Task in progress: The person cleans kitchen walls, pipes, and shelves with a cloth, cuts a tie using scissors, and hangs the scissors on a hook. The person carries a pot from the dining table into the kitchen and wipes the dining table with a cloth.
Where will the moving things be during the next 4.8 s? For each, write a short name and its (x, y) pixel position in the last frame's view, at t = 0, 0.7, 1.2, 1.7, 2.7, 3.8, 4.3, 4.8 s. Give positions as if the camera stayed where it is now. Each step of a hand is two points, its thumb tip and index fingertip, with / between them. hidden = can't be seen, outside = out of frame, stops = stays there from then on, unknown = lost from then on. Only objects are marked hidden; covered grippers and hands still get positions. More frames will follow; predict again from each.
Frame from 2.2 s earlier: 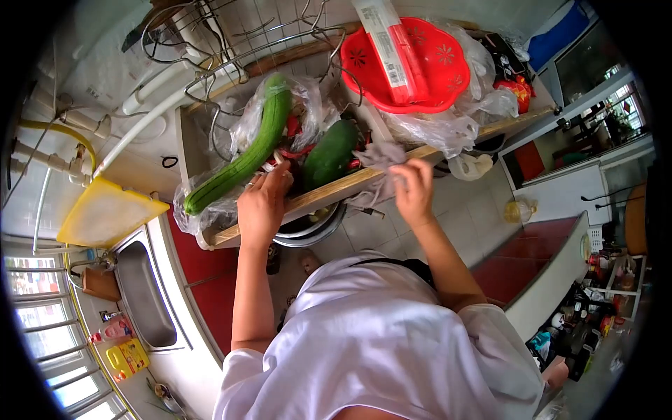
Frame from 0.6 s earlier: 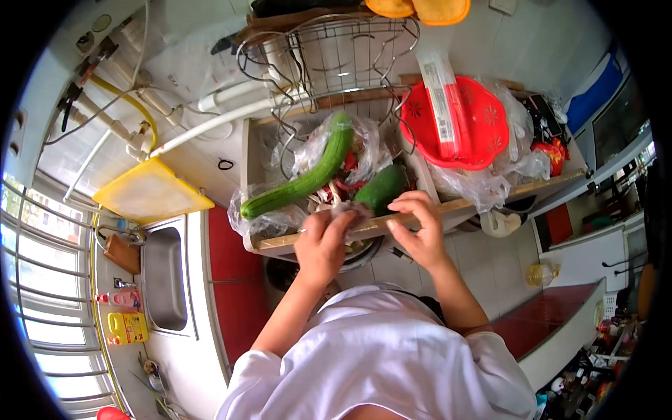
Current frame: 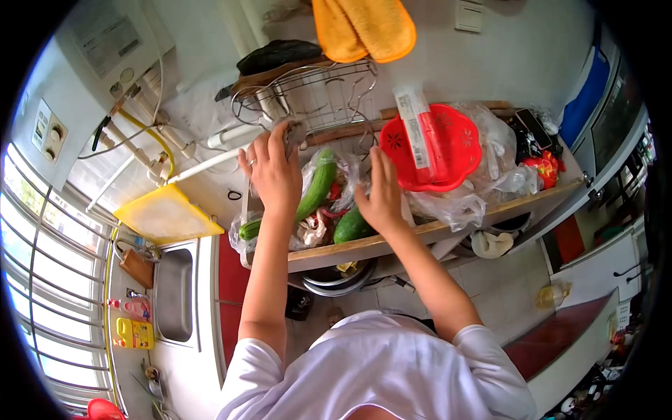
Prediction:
gray cleaning cloth: (293, 134) (362, 126) (366, 128) (364, 128) (397, 186) hidden hidden (372, 229)
red plastic basket with a wrap roll: (430, 147) (430, 147) (431, 149) (455, 129) (502, 126) (486, 139) (467, 141) (435, 166)
left hand: (291, 147)/(283, 125) (364, 128)/(365, 113) (365, 127)/(367, 113) (362, 129)/(365, 112) (381, 179)/(379, 172) (396, 154)/(387, 150) (411, 217)/(407, 201) (370, 241)/(370, 222)
right hand: (361, 185)/(377, 149) (410, 180)/(412, 155) (466, 155)/(467, 155) (502, 152)/(490, 149) (541, 132)/(529, 130) (526, 146)/(516, 144) (511, 151)/(498, 147) (480, 167)/(471, 162)

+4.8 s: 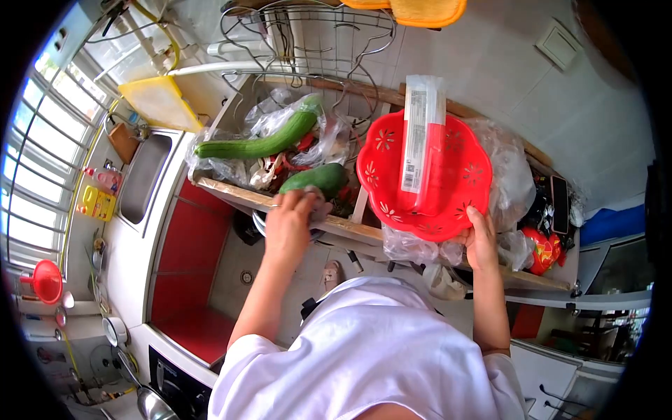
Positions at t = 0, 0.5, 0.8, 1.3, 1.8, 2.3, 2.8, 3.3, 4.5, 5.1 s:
gray cleaning cloth: (313, 204) (332, 209) (285, 198) (358, 225) (323, 222) (315, 226) (385, 247) (382, 239) (516, 301) (505, 288)
left hand: (305, 215)/(314, 195) (339, 232)/(351, 215) (279, 216)/(285, 202) (375, 248)/(366, 231) (326, 233)/(309, 221) (322, 232)/(295, 223) (401, 257)/(373, 247) (400, 244)/(380, 238) (488, 305)/(496, 297) (477, 277)/(497, 266)
right hand: (472, 207)/(467, 195) (478, 212)/(475, 201) (481, 216)/(480, 204) (506, 257)/(510, 236) (520, 277)/(523, 264) (511, 274)/(518, 265) (510, 275)/(517, 266) (511, 277)/(517, 270) (517, 301)/(530, 289) (510, 287)/(512, 283)

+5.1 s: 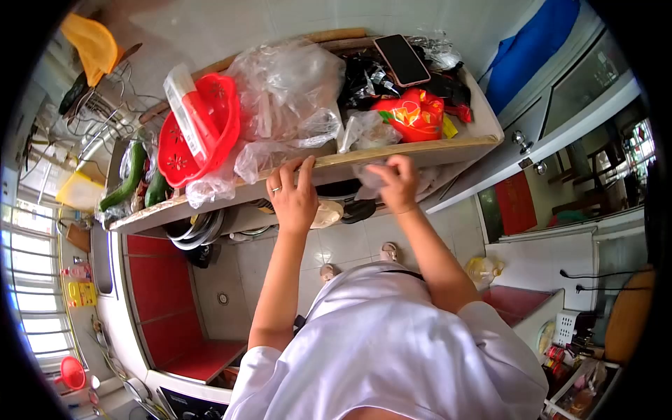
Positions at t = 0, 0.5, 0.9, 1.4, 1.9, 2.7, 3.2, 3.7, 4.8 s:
gray cleaning cloth: (371, 178) (425, 164) (489, 151) (507, 143) (528, 139) (473, 85) (469, 81) (469, 91) (467, 87)
white door with glass panel: (567, 105) (567, 105) (567, 105) (567, 105) (574, 118) (572, 105) stops
left hand: (304, 183)/(311, 158) (337, 176)/(342, 159) (409, 148)/(420, 140) (459, 156)/(461, 135) (462, 145)/(453, 134) (458, 120)/(456, 116) (456, 122)/(456, 120) (461, 139)/(450, 139) (460, 140)/(450, 140)
right hand: (383, 175)/(372, 167) (413, 163)/(433, 151) (476, 145)/(488, 144) (510, 139)/(515, 135) (536, 135)/(540, 139) (476, 112)/(474, 112) (479, 105)/(473, 100) (480, 108)/(476, 104) (474, 113)/(474, 113)

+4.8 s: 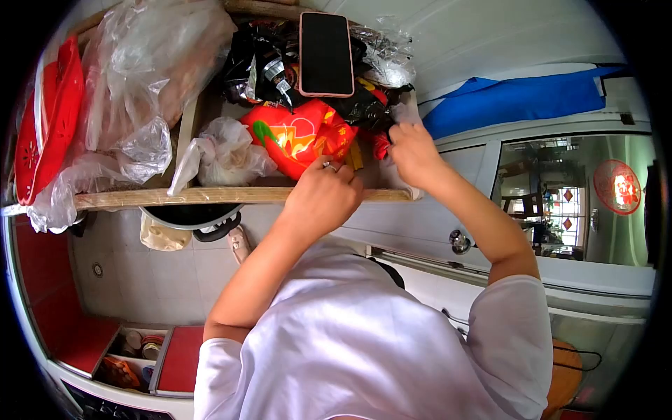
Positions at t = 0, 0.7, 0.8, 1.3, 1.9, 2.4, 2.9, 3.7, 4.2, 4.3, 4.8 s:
gray cleaning cloth: (404, 118) (402, 112) (407, 112) (422, 126) (278, 223) (226, 328) outside (285, 417) (285, 417) (285, 417) hidden
white door with glass panel: (530, 205) (530, 205) (530, 205) (530, 205) hidden hidden hidden (509, 216) (503, 207) (515, 202) (506, 177)
left hand: (361, 194)/(348, 189) (361, 190)/(351, 187) (362, 194)/(350, 191) (347, 222)/(346, 213) (325, 344)/(234, 313) (255, 377)/(236, 372) outside (384, 273)/(382, 252) (421, 254)/(423, 235) (423, 253)/(423, 235) (391, 227)/(385, 214)
right hand: (398, 154)/(398, 154) (415, 115)/(417, 105) (413, 114)/(414, 104) (420, 136)/(421, 126) (280, 266)/(262, 254) (238, 369)/(228, 365) (263, 417)/outside (285, 386)/(293, 385) (358, 361)/(361, 357) (370, 354)/(373, 347) (419, 312)/(420, 305)

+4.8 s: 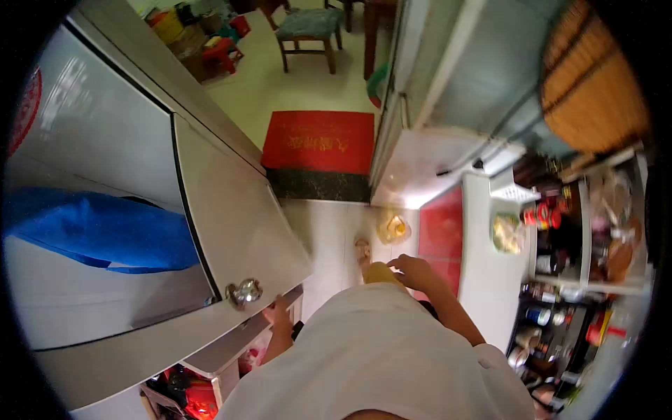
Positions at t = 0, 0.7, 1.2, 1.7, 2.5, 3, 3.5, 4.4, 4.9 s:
white door with glass panel: (158, 220) (182, 256) stops
left hand: (280, 294)/(269, 292) (280, 228)/(281, 230) (246, 144)/(247, 146) (324, 31)/(325, 33) outside outside outside outside outside
right hand: (396, 275)/(390, 264) (332, 153)/(322, 149) (312, 55)/(311, 54) (354, 14)/(355, 17) outside/(398, 2) (380, 1)/(403, 5) (380, 2)/(405, 4) outside outside

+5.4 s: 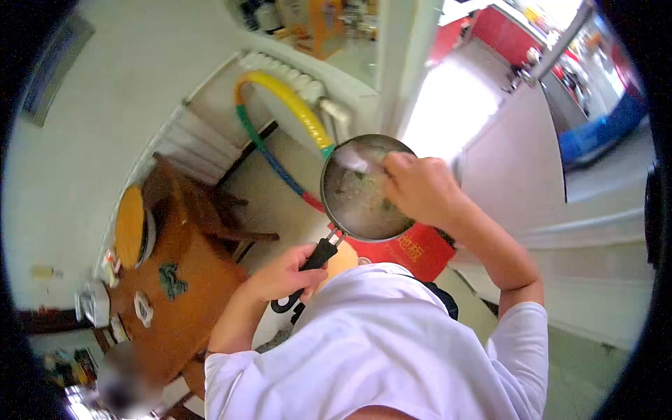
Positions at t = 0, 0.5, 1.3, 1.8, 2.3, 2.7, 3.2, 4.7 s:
saucepan with black handle: (372, 188) (465, 151) (510, 123) (510, 97) (492, 54) (475, 35) (456, 16) (424, 4)
metal ladle: (378, 168) (536, 141) (584, 107) (555, 67) (518, 38) (489, 27) (474, 12) (433, 2)
left hand: (330, 278)/(324, 273) (413, 185)/(405, 185) (493, 116)/(475, 114) (497, 96)/(485, 97) (489, 64)/(484, 66) (482, 49)/(478, 51) (464, 23)/(461, 25) (430, 7)/(429, 8)
right hand: (386, 182)/(392, 177) (544, 146)/(539, 154) (612, 118)/(614, 126) (581, 80)/(587, 83) (512, 42)/(510, 45) (487, 30)/(486, 30) (479, 22)/(476, 15) outside

